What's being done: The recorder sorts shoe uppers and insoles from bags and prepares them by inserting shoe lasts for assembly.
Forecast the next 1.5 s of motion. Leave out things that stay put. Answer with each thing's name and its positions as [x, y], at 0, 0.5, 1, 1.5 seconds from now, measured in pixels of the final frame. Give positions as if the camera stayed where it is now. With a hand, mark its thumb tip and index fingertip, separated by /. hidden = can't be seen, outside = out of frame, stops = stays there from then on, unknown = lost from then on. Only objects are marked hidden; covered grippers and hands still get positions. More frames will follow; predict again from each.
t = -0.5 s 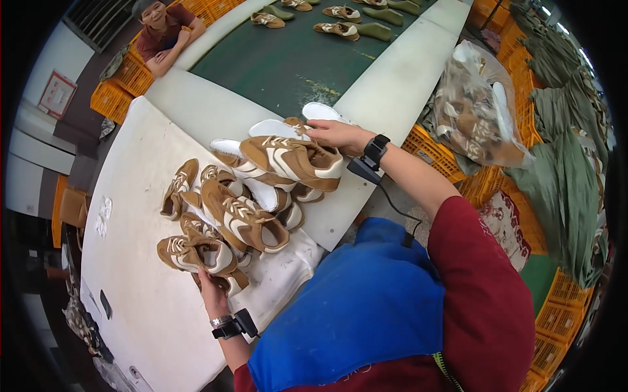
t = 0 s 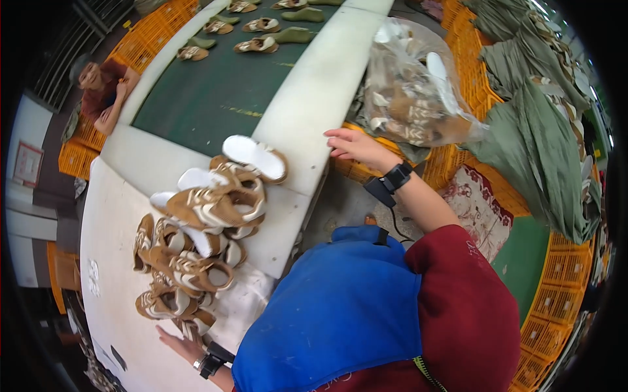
clear plastic bag of shoe uppers: [414, 86] [414, 86] [413, 80] [412, 69]
left hand: [158, 327]/[158, 332] [226, 219]/[182, 223] [144, 187]/[103, 182] [383, 49]/[378, 13]
right hand: [330, 141]/[324, 138] [452, 139]/[458, 114] [453, 112]/[449, 109] [423, 120]/[419, 122]

